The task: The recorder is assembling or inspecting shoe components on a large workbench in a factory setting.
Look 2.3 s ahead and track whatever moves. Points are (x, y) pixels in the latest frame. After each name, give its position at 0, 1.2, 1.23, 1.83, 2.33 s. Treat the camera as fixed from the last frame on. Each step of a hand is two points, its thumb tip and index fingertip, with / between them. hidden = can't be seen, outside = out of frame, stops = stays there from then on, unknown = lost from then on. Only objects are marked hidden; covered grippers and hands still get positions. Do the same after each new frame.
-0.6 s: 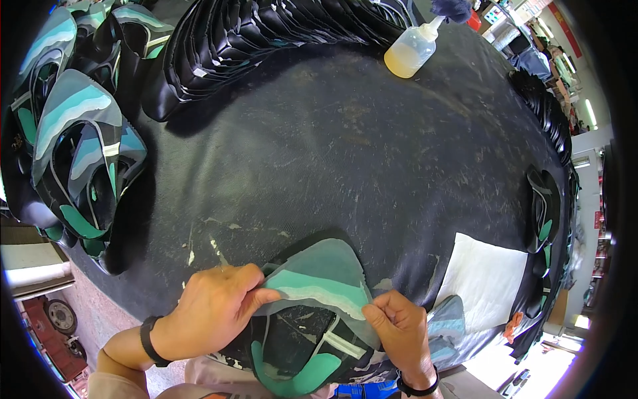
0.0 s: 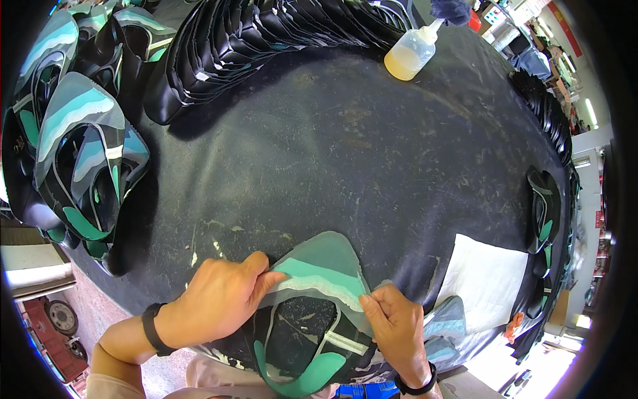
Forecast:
black shoe upper with green-striped gray toe panel: (315, 285) (315, 277) (315, 277) (316, 270) (318, 267)
left hand: (282, 281)/(254, 280) (281, 269)/(256, 271) (281, 269)/(256, 271) (285, 260)/(260, 261) (287, 260)/(260, 258)
right hand: (365, 298)/(372, 310) (364, 290)/(369, 303) (364, 291)/(369, 303) (364, 285)/(371, 297) (361, 281)/(374, 294)

